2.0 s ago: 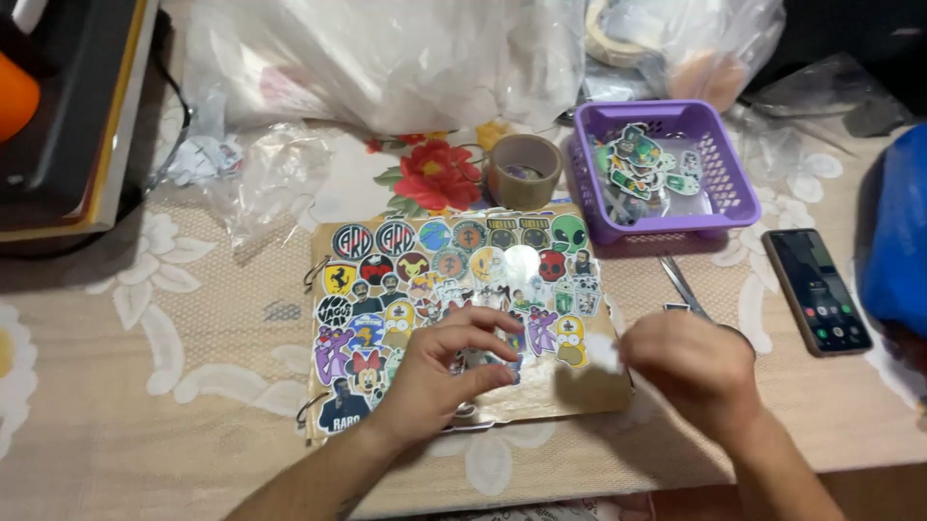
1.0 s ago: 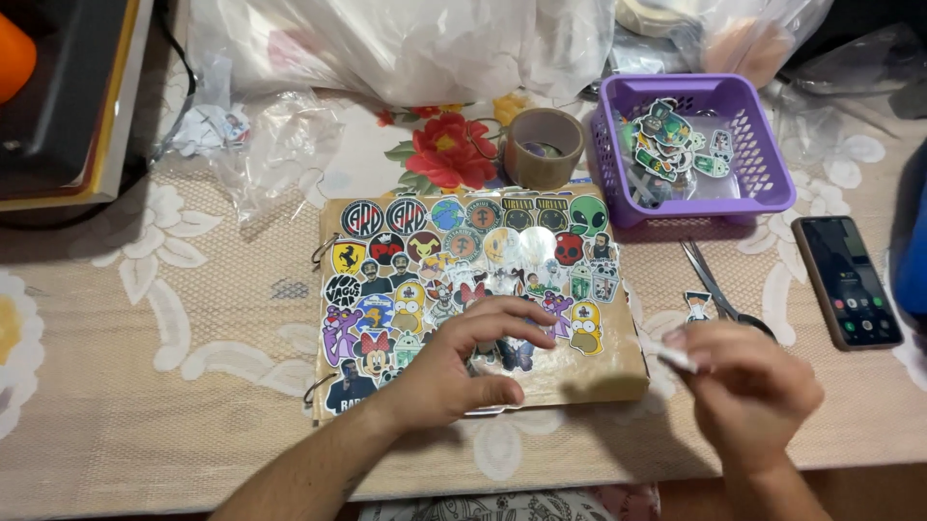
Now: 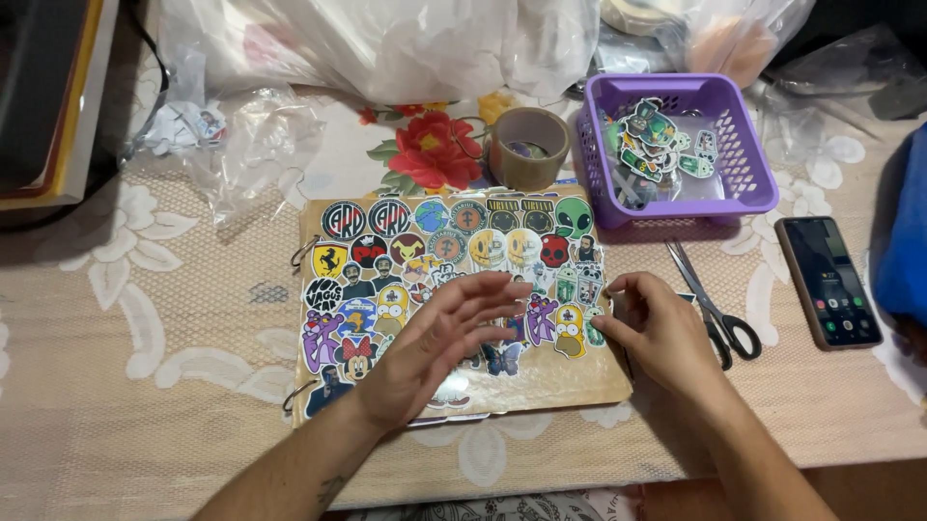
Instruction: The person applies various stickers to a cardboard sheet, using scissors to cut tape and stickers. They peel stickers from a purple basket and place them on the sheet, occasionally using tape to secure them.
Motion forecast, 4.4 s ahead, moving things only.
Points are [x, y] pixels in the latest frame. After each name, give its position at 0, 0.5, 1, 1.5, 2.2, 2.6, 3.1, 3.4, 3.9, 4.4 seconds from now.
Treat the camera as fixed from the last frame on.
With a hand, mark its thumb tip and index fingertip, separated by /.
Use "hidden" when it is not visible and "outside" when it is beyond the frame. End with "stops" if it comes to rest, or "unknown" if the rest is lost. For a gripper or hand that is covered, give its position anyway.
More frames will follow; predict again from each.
green drink cup sticker: [695, 166] [695, 166] [695, 166] [695, 166] [701, 158] [559, 455] [533, 453] [538, 451] [536, 426] [484, 409]
left hand: [452, 316]/[506, 281] [417, 305]/[511, 276] [439, 313]/[524, 285] [517, 378]/[538, 312] [505, 355]/[512, 319] [540, 399]/[546, 368] [508, 427]/[533, 427] [514, 446]/[537, 436] [516, 427]/[529, 411] [492, 403]/[478, 391]
right hand: [595, 322]/[615, 296] [552, 380]/[539, 363] [545, 377]/[538, 359] [732, 234]/[738, 205] [700, 190]/[694, 139] [590, 481]/[592, 459] [544, 452]/[545, 446] [562, 449]/[540, 441] [542, 417]/[543, 407] [495, 411]/[502, 405]

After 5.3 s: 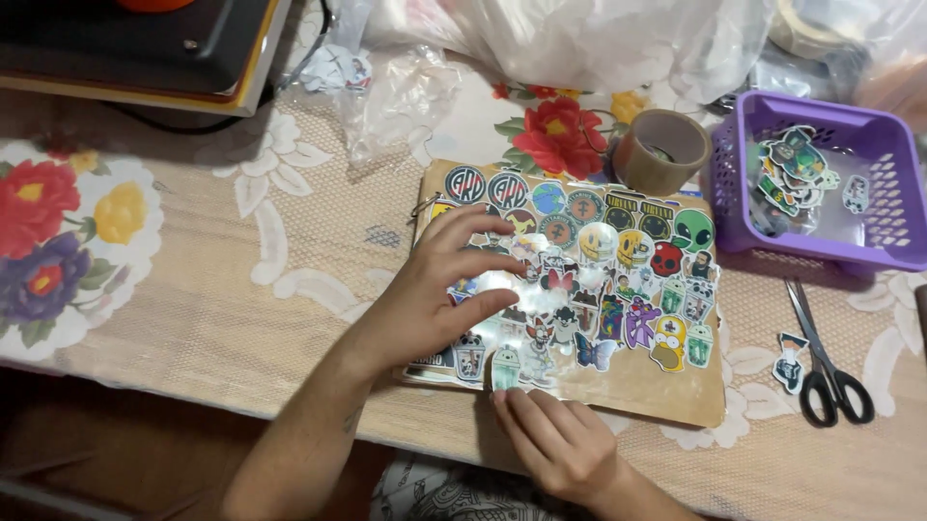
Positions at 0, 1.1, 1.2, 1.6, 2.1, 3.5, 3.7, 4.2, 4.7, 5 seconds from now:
green drink cup sticker: [504, 370] [498, 351] [501, 349] [503, 355] stops
panda cup sticker: [856, 194] [856, 194] [856, 194] [856, 194] [856, 194] [742, 446] [716, 468] [713, 453] [666, 447] [616, 459]
left hand: [514, 301]/[523, 276] [406, 274]/[468, 236] [396, 258]/[486, 236] [466, 291]/[566, 277] [604, 352]/[591, 272] [698, 413]/[714, 378] [708, 462]/[730, 455] [696, 472]/[731, 464] [677, 504]/[704, 463] [625, 493]/[641, 458]
right hand: [505, 418]/[499, 396] [476, 395]/[489, 365] [483, 390]/[492, 366] [609, 383]/[597, 353] [783, 319]/[776, 310] outside/[856, 500] outside/[809, 516] [735, 464]/[713, 457] [681, 459]/[678, 447] [623, 464]/[655, 443]

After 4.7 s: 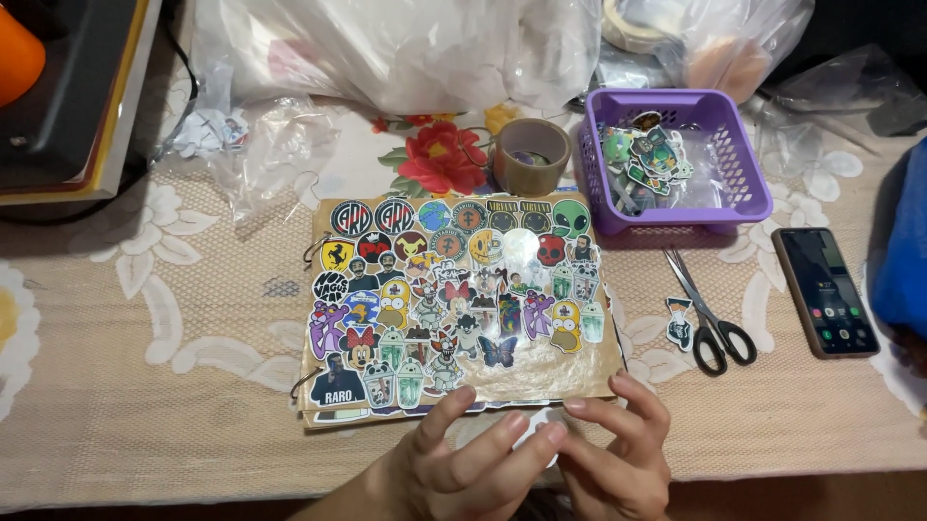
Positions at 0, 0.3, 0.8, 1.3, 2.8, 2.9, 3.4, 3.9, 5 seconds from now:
panda cup sticker: [539, 436] [506, 457] [485, 386] stops
brown bear cup sticker: hidden hidden hidden hidden hidden hidden hidden [700, 115] [686, 210]
left hand: [527, 491]/[556, 444] [501, 491]/[519, 452] [409, 436]/[406, 420] [381, 411]/[387, 402] [587, 265]/[593, 256] [631, 209]/[644, 200] [649, 189]/[675, 165] [699, 131]/[710, 121] [705, 192]/[735, 152]
right hand: [561, 443]/[555, 432] [520, 460]/[539, 434] [499, 395]/[506, 363] [485, 385]/[496, 373] [763, 194]/[783, 181] [811, 163]/[823, 149] [781, 186]/[796, 168] [774, 187]/[794, 165] [699, 238]/[742, 221]

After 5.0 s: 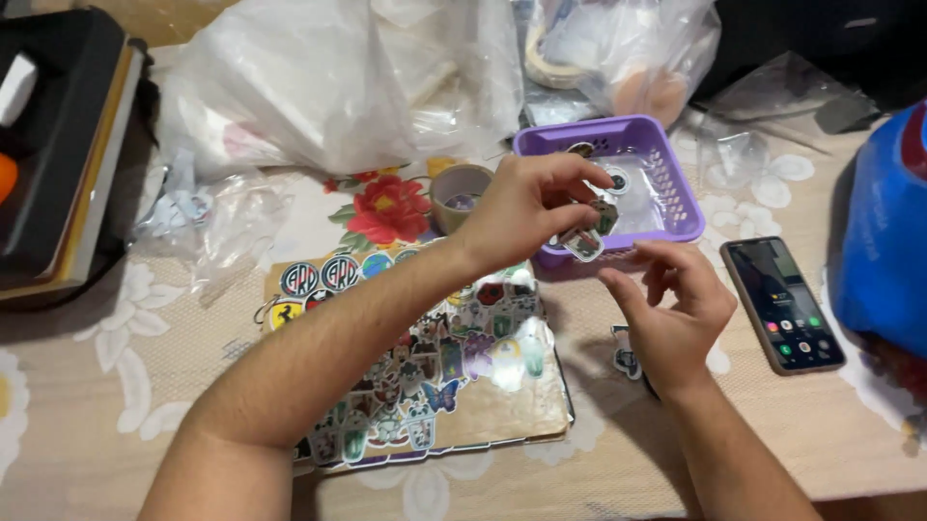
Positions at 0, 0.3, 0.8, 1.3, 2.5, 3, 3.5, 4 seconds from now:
brown bear cup sticker: [582, 242] [519, 302] [429, 405] [393, 503] [458, 440] [450, 430] [466, 408] [465, 407]
left hand: [598, 222]/[615, 183] [524, 281]/[536, 261] [342, 357]/[344, 338] [354, 491]/[364, 484] [391, 446]/[389, 443] [418, 463]/[415, 462] [427, 461]/[416, 463] [426, 464]/[422, 455]
right hand: [599, 267]/[639, 246] [516, 300]/[566, 261] [458, 401]/[458, 404] [436, 493]/[443, 488] [469, 437]/[470, 408] [454, 422]/[460, 413] [474, 401]/[479, 392] [473, 398]/[480, 396]

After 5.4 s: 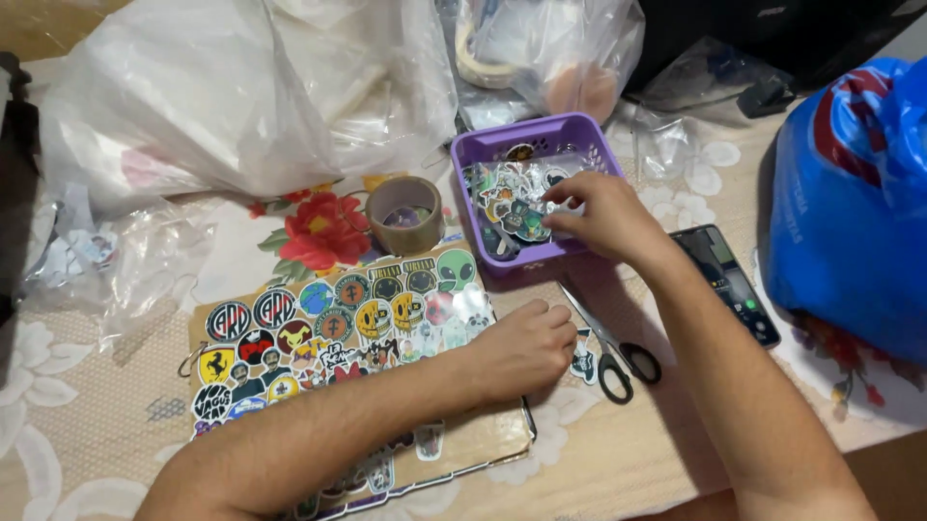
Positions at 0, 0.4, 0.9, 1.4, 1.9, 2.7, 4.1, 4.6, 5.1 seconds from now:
bunch of green and yellow stickers: [527, 217] [522, 196] [580, 288] [592, 289] [622, 284] [604, 308] stops
bunch of white-edged cartoon stickers: [500, 188] [500, 188] [513, 193] [527, 182] [554, 279] [537, 323] stops
roll of brown tape: [404, 216] [404, 216] [404, 216] [404, 216] [404, 216] [404, 216] [429, 384] [431, 404] [417, 411]
left hand: [565, 356]/[561, 351] [492, 327]/[495, 315] [498, 200]/[509, 185] [518, 216]/[520, 186] [560, 292]/[576, 271] [393, 211]/[400, 197] [329, 439]/[331, 392] [363, 513]/[354, 490] [326, 494]/[339, 486]
right hand: [550, 219]/[549, 197] [526, 221]/[528, 187] [578, 305]/[575, 284] [584, 294]/[581, 306] [606, 284]/[606, 277] [615, 249]/[619, 244] [424, 466]/[417, 450] [409, 488]/[415, 469] [389, 498]/[396, 474]

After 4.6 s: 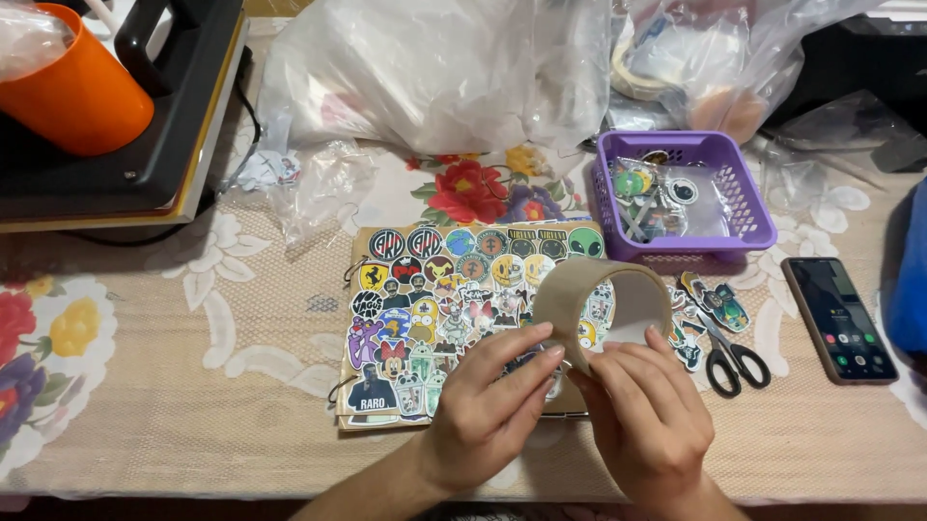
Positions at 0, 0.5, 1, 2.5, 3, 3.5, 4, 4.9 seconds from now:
roll of brown tape: [601, 317] [597, 313] [579, 322] [545, 324] [541, 332] [545, 329] [542, 326] [545, 316]
black-handled scissors: [720, 342] [720, 342] [720, 342] [720, 342] [723, 351] [822, 408] [649, 332] [641, 319]
left hand: [544, 381]/[555, 352] [545, 341]/[549, 342] [538, 358]/[531, 311] [560, 287]/[564, 287] [568, 306]/[555, 304] [561, 285]/[553, 297] [569, 273]/[569, 287] [612, 231]/[605, 229]
right hand: [583, 372]/[587, 360] [575, 369]/[579, 355] [553, 378]/[571, 365] [729, 332]/[741, 317] [727, 379]/[730, 336] [796, 457]/[809, 406] [639, 386]/[644, 340] [637, 366]/[641, 331]

